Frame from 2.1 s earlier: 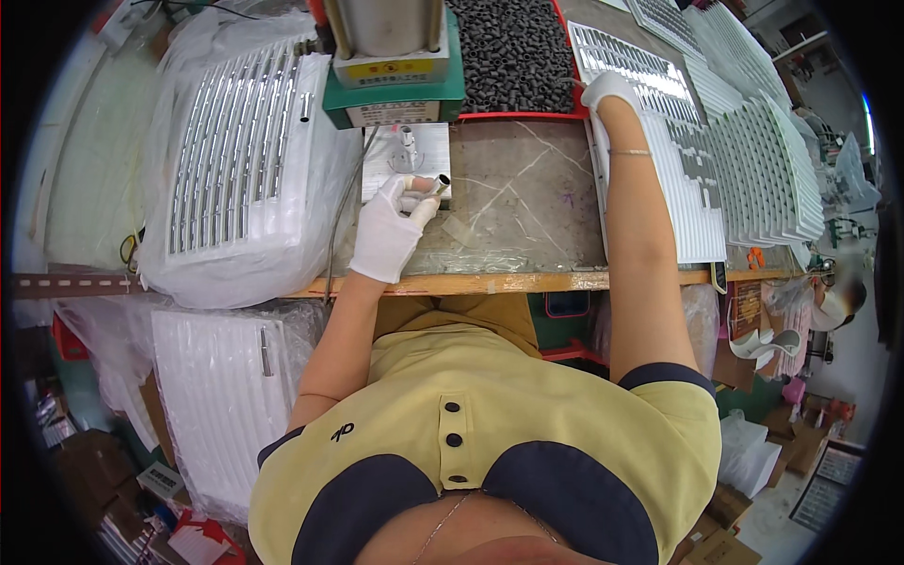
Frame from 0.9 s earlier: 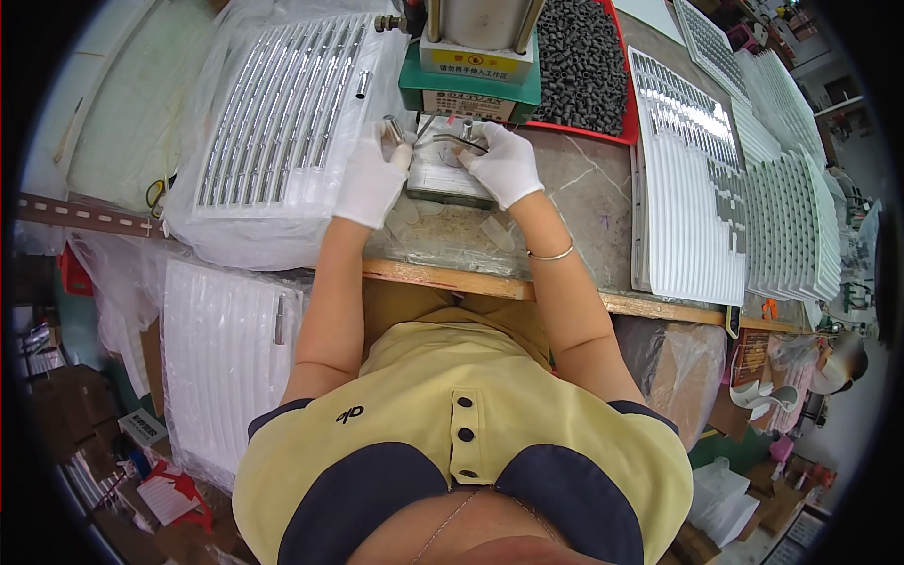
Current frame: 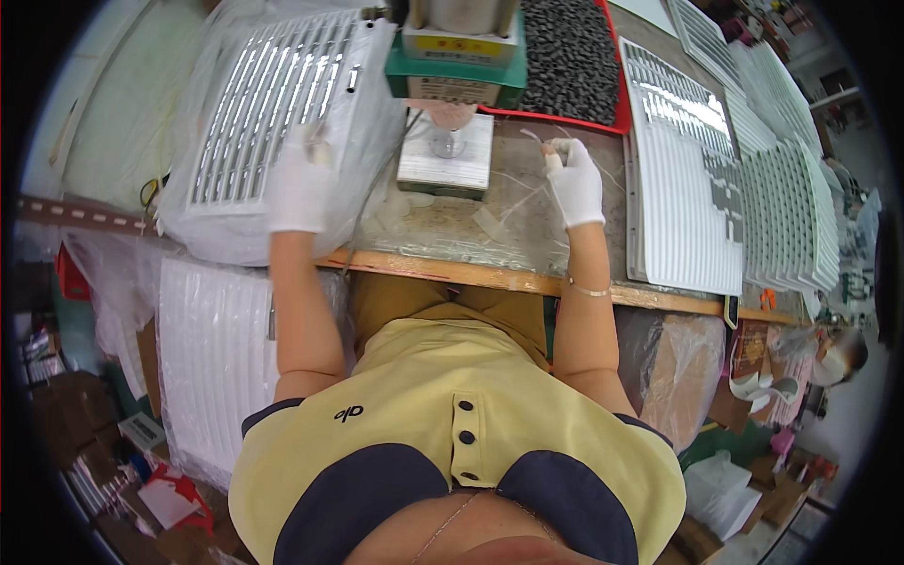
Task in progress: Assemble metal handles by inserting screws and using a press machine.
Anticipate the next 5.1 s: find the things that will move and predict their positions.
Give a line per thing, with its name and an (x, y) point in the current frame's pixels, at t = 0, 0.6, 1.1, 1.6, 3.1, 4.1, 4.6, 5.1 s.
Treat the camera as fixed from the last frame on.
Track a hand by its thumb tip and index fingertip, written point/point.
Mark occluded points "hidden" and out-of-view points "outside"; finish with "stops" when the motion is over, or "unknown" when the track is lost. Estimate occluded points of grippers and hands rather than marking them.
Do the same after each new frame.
curved metal tweezers: (540, 141) (548, 121) (524, 166) (527, 168) (496, 165) (497, 162) (548, 129) (547, 111)
chrome sleeve tube: hidden (427, 161) (479, 165) (483, 172) (471, 170) (464, 186) hidden hidden
left hand: (337, 146)/(326, 137) (423, 177)/(418, 166) (482, 182)/(476, 168) (484, 187)/(481, 170) (479, 184)/(460, 159) (467, 206)/(455, 189) (275, 180)/(256, 170) (279, 178)/(272, 173)
right hand: (541, 150)/(547, 150) (551, 126)/(555, 128) (549, 173)/(548, 166) (554, 176)/(552, 169) (480, 177)/(490, 160) (477, 182)/(478, 172) (556, 134)/(560, 134) (553, 112)/(552, 112)

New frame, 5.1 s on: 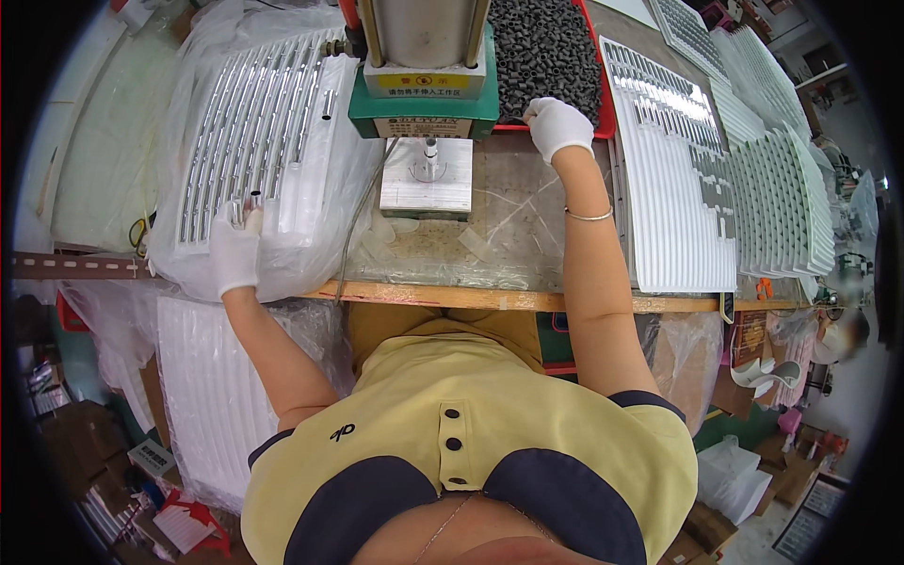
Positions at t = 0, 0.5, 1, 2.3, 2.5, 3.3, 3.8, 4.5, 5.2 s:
curved metal tweezers: (525, 119) (494, 181) hidden (478, 162) (449, 151) (456, 190) (539, 147) (500, 115) hidden
chrome sleeve tube: (254, 202) (452, 188) (465, 190) (459, 174) (438, 159) (436, 221) hidden hidden hidden
chrome sleeve tube: hidden hidden hidden hidden hidden hidden (234, 214) (424, 200) (464, 196)
bunch of chrome handles: (234, 212) (436, 192) (443, 198) (403, 161) (390, 149) (418, 218) (225, 216) (399, 200) (441, 197)
left hand: (261, 213)/(254, 208) (462, 203)/(452, 186) (470, 206)/(463, 191) (446, 174)/(424, 154) (413, 155)/(398, 145) (449, 234)/(427, 218) (246, 218)/(218, 212) (431, 214)/(418, 196) (468, 211)/(456, 198)
right hand: (532, 120)/(532, 119) (525, 183)/(522, 176) (560, 160)/(556, 157) (455, 176)/(469, 166) (437, 161)/(445, 147) (450, 203)/(448, 199) (543, 156)/(544, 151) (510, 119)/(507, 117) (584, 130)/(587, 118)

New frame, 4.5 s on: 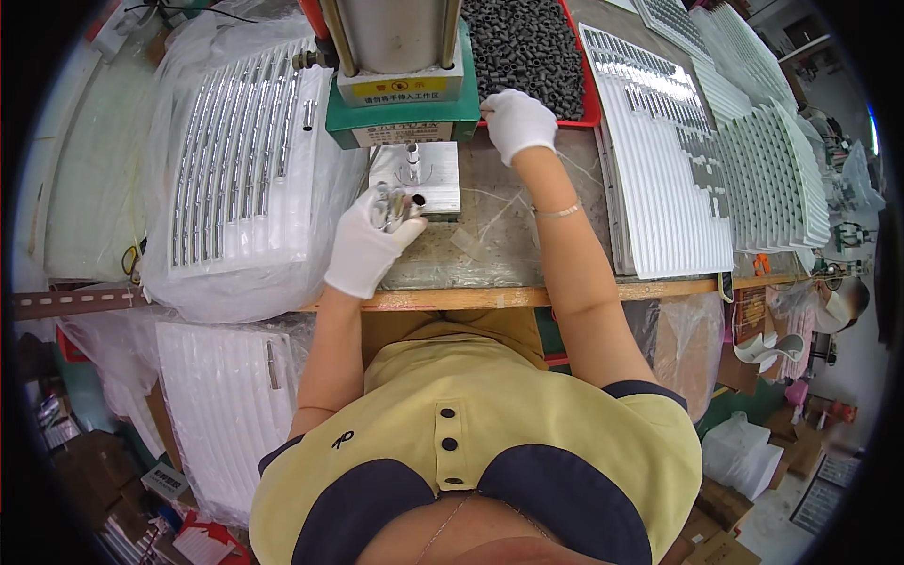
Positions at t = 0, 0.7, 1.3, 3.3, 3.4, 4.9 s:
chrome sleeve tube: (414, 205) (454, 197) (455, 188) hidden hidden hidden
bunch of chrome handles: (388, 206) (431, 200) (431, 193) (212, 223) (206, 230) (453, 207)
left hand: (422, 218)/(407, 201) (459, 212)/(446, 199) (457, 206)/(447, 190) (253, 220)/(223, 215) (231, 229)/(199, 225) (482, 222)/(471, 209)
right hand: (495, 115)/(492, 113) (571, 122)/(574, 108) (536, 138)/(536, 136) (533, 159)/(535, 150) (540, 151)/(542, 142) (691, 174)/(699, 177)

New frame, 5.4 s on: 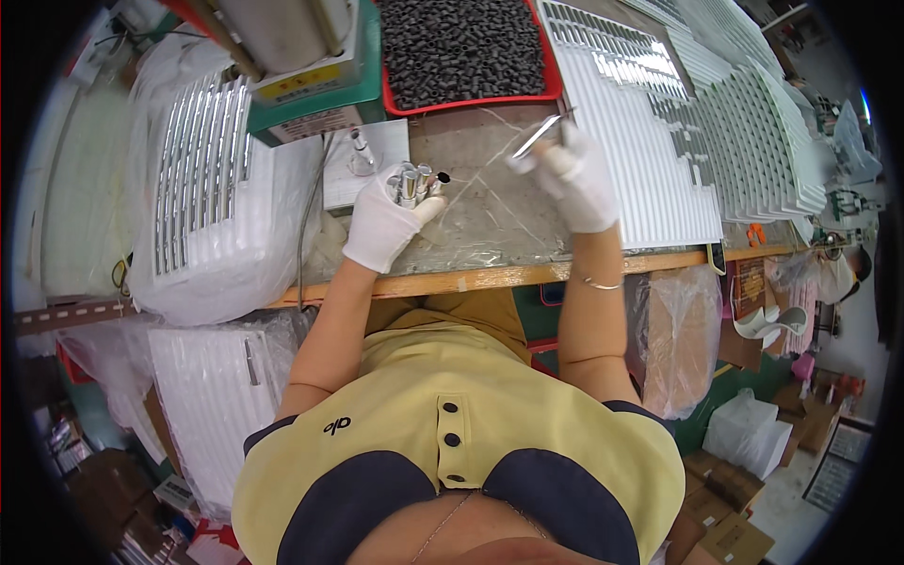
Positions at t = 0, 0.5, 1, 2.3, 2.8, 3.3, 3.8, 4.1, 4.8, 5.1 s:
curved metal tweezers: hidden (428, 172) (392, 138) (409, 201) (356, 244) (342, 252) (355, 250) (363, 245) (378, 245) (376, 248)
chrome sleeve tube: (436, 184) (408, 186) (372, 142) hidden hidden hidden hidden hidden hidden hidden
chrome handle barrel: (534, 138) (416, 162) hidden hidden hidden hidden hidden hidden hidden hidden
bunch of chrome handles: (411, 184) (378, 191) (341, 148) (205, 371) (209, 367) (199, 367) (205, 363) (198, 371) (209, 362) (207, 356)
left hand: (441, 199)/(430, 184) (419, 208)/(403, 191) (371, 158)/(357, 147) (237, 363)/(232, 353) (243, 363)/(223, 362) (221, 345)/(191, 340) (194, 338)/(186, 339) (196, 347)/(182, 350) (202, 342)/(191, 334) (206, 345)/(187, 327)
right hand: (530, 158)/(531, 150) (415, 183)/(416, 171) (378, 150)/(383, 136) (393, 222)/(398, 218) (344, 262)/(351, 254) (333, 269)/(340, 261) (346, 262)/(352, 254) (357, 259)/(363, 252) (372, 257)/(377, 249) (370, 258)/(376, 251)

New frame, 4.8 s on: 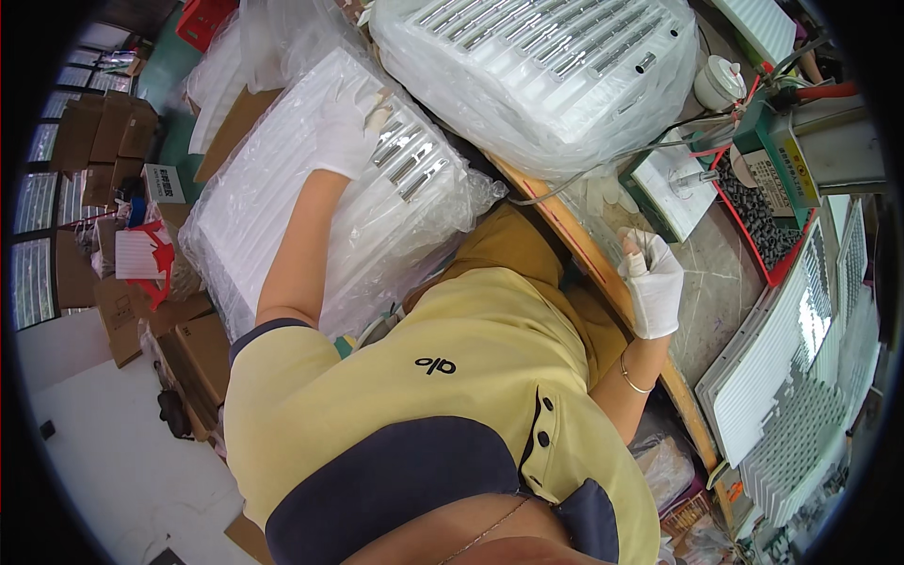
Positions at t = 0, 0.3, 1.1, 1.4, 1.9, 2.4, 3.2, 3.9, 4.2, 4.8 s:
curved metal tweezers: (634, 240) (631, 240) (737, 264) (745, 238) (732, 210) (729, 276) (716, 254) (705, 237) (698, 192) (715, 227)
chrome sleeve tube: hidden hidden (548, 44) (551, 60) (644, 169) (700, 247) (685, 227) (686, 224) (689, 179) (661, 213)
chrome handle barrel: hidden hidden hidden hidden hidden hidden (812, 294) (712, 225) (698, 174) hidden
small black plastic insert: hidden hidden hidden hidden hidden (725, 264) (696, 231) hidden hidden hidden
left hand: (382, 111)/(379, 95) (381, 118)/(383, 87) (562, 60)/(554, 38) (553, 78)/(536, 60) (648, 188)/(649, 172) (694, 261)/(702, 244) (678, 242)/(688, 222) (680, 244)/(682, 202) (681, 171)/(678, 144) (657, 225)/(657, 217)
right hand: (625, 242)/(624, 239) (624, 242)/(623, 239) (734, 270)/(738, 265) (745, 242)/(748, 242) (736, 218)/(734, 221) (735, 287)/(733, 283) (798, 295)/(793, 294) (682, 232)/(688, 229) (686, 188)/(694, 183) (689, 221)/(701, 203)

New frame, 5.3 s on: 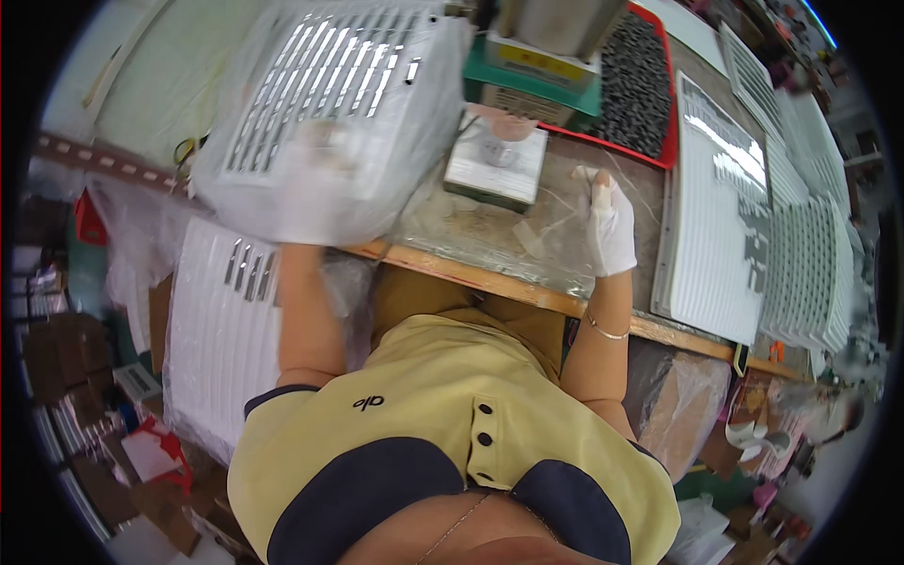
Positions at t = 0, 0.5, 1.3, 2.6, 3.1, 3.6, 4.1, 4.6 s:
curved metal tweezers: (588, 178) (596, 127) (587, 189) (589, 228) (588, 220) (595, 236) (685, 241) (745, 247)
chrome sleeve tube: hidden (254, 139) (540, 186) (533, 209) (535, 219) (558, 225) (546, 225) (563, 212)
chrome handle barrel: hidden hidden hidden hidden hidden hidden (746, 271) (732, 240)
small black plastic insert: hidden hidden (569, 180) (580, 218) (579, 214) (586, 227) (555, 221) (571, 208)
left hand: (344, 169)/(339, 138) (254, 154)/(250, 152) (535, 199)/(530, 186) (523, 225)/(519, 210) (525, 235)/(525, 217) (551, 233)/(552, 217) (537, 236)/(537, 222) (552, 224)/(550, 208)
right hand: (575, 182)/(575, 177) (594, 129)/(601, 135) (605, 200)/(608, 193) (599, 242)/(602, 253) (596, 234)/(597, 240) (603, 246)/(608, 248) (740, 274)/(746, 285) (730, 242)/(721, 248)

